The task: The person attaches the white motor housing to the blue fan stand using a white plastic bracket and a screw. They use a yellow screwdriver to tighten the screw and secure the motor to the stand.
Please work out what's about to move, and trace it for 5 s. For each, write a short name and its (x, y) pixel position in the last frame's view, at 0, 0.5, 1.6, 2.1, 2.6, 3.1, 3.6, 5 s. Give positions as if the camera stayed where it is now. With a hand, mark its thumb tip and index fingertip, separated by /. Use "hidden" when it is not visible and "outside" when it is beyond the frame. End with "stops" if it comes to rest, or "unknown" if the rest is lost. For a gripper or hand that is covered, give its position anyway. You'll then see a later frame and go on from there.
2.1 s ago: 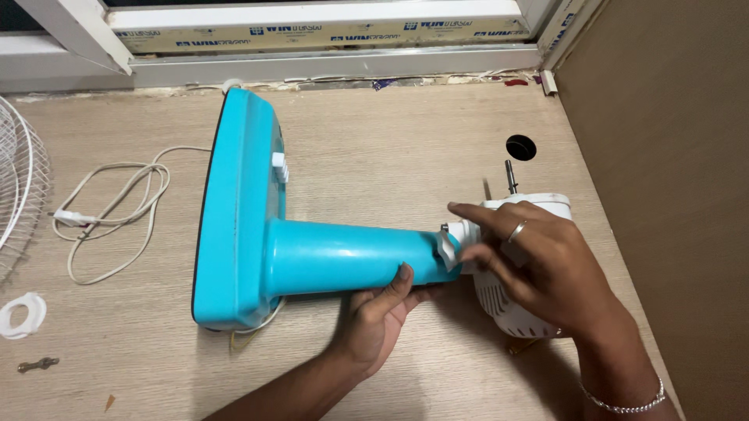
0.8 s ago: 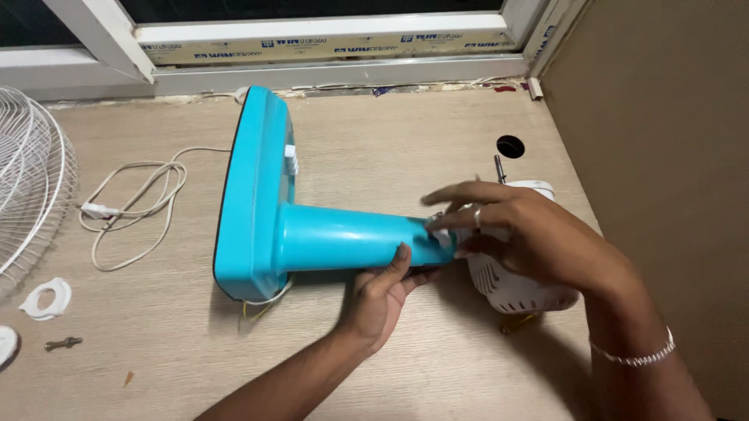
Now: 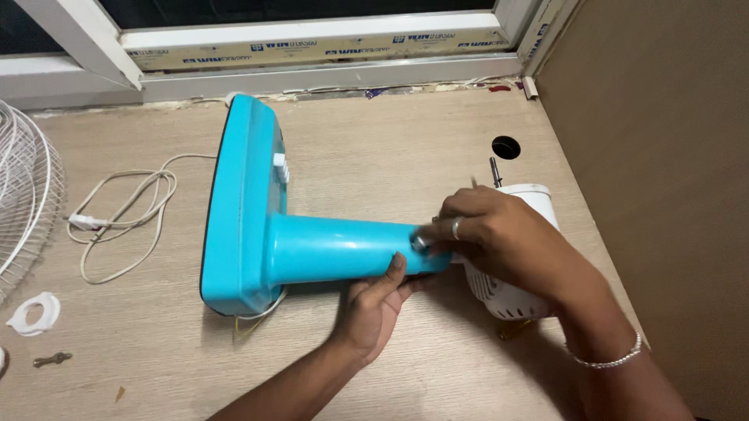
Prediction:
right hand: (446, 254)/(420, 239) (447, 249)/(418, 243) (451, 250)/(417, 218) (444, 246)/(424, 211) (444, 259)/(420, 216) (458, 246)/(418, 223) (440, 255)/(410, 225) (437, 258)/(412, 224)

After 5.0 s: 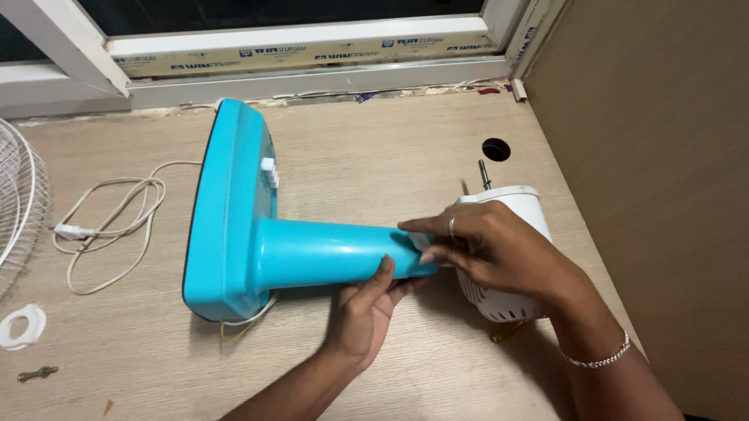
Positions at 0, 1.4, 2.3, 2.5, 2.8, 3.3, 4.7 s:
left hand: (387, 258)/(404, 247) (386, 256)/(403, 247) (384, 262)/(388, 248) (381, 260)/(395, 249) (386, 256)/(403, 246) stops
right hand: (428, 259)/(402, 225) (451, 254)/(401, 234) (418, 272)/(415, 235) (425, 260)/(408, 223) (424, 260)/(411, 219) (430, 241)/(407, 205) (440, 215)/(427, 219)

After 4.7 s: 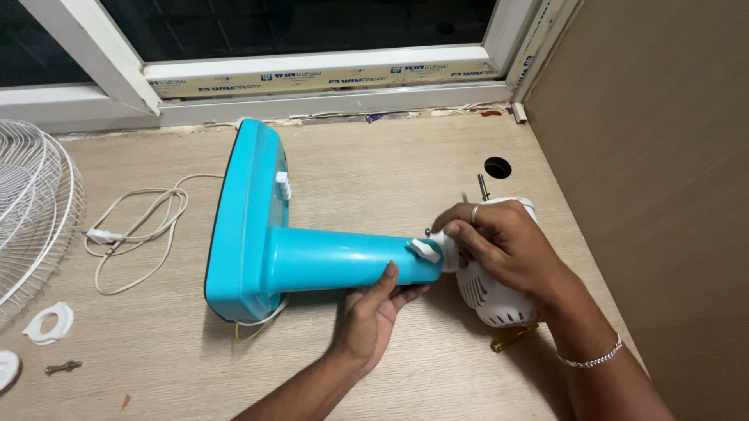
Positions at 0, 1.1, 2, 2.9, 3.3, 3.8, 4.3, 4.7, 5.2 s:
left hand: (390, 263)/(406, 259) (390, 264)/(409, 260) (388, 263)/(409, 257) (389, 267)/(408, 258) (392, 272)/(413, 264) (386, 271)/(405, 257) (388, 272)/(408, 260) (387, 272)/(410, 262) (388, 292)/(415, 288)
right hand: (441, 225)/(429, 229) (450, 226)/(429, 223) (430, 272)/(402, 249) (461, 267)/(414, 253) (441, 269)/(414, 259) (424, 264)/(425, 253) (410, 257)/(420, 251) (442, 274)/(411, 257) (450, 253)/(443, 248)

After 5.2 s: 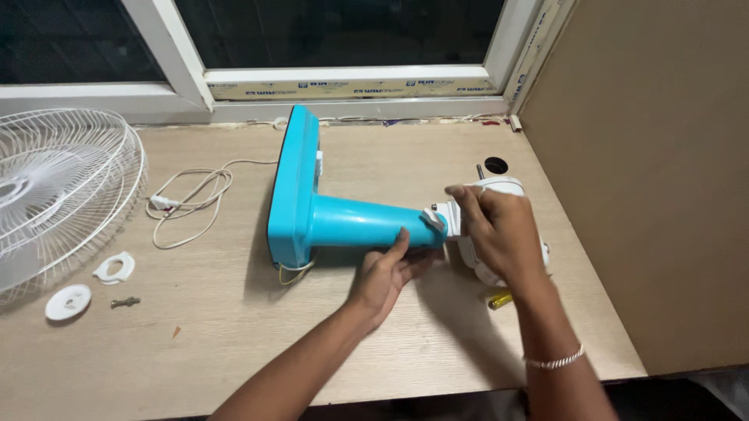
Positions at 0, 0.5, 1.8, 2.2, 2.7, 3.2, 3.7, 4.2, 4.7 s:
metal bolt: (124, 302) (124, 302) (208, 307) (389, 316) (408, 313) stops
small metal nut: (131, 301) (131, 301) hidden hidden hidden (402, 309) stops
left hand: (405, 230)/(425, 236) (294, 334)/(296, 328) (194, 326)/(199, 310) (376, 318)/(373, 308) (394, 315)/(399, 304) (405, 306)/(401, 288) (403, 302)/(403, 296) (403, 304)/(400, 295) (403, 305)/(396, 288)
right hand: (455, 191)/(449, 194) (303, 305)/(286, 315) (242, 385)/(231, 369) (393, 344)/(387, 318) (414, 310)/(406, 309) (417, 305)/(410, 304) stops

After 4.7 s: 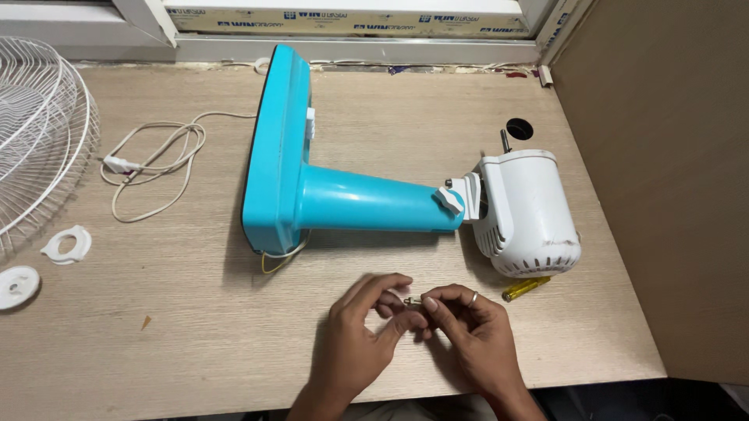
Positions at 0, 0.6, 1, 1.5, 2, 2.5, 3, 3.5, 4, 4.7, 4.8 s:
metal bolt: (415, 302) (415, 302) (416, 303) (419, 304) (419, 305) (417, 305) (418, 300) (416, 304) (417, 301) (434, 280) (445, 272)
left hand: (415, 311)/(408, 289) (410, 307)/(407, 297) (413, 312)/(412, 316) (406, 305)/(411, 315) (401, 307)/(406, 316) (398, 302)/(409, 299) (397, 304)/(412, 305) (420, 317)/(414, 299) (402, 284)/(401, 287) (480, 206)/(488, 200) (482, 201)/(487, 193)
right hand: (431, 306)/(422, 301) (430, 308)/(421, 302) (431, 308)/(423, 304) (432, 306)/(426, 303) (433, 308)/(425, 303) (432, 309)/(425, 306) (433, 307)/(426, 306) (431, 309)/(423, 308) (431, 305)/(425, 304) (442, 291)/(431, 284) (449, 280)/(436, 280)

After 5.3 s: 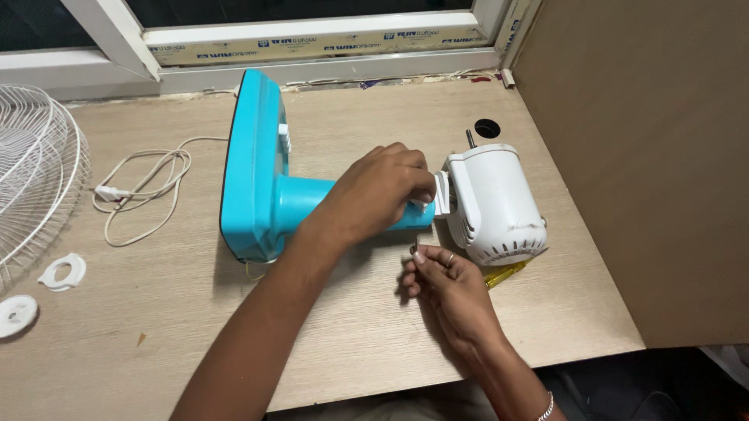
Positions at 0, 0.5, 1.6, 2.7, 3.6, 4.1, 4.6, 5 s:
left hand: (415, 194)/(425, 198) (422, 191)/(431, 190) (423, 190)/(425, 191) (414, 212)/(418, 198) (421, 226)/(422, 199) (420, 226)/(423, 199) (415, 225)/(416, 200) (416, 221)/(416, 198)
right hand: (420, 257)/(410, 256) (422, 251)/(411, 252) (406, 241)/(401, 240) (403, 233)/(393, 236) (424, 230)/(414, 218) (431, 226)/(416, 220) (426, 224)/(417, 213) (424, 226)/(415, 209)

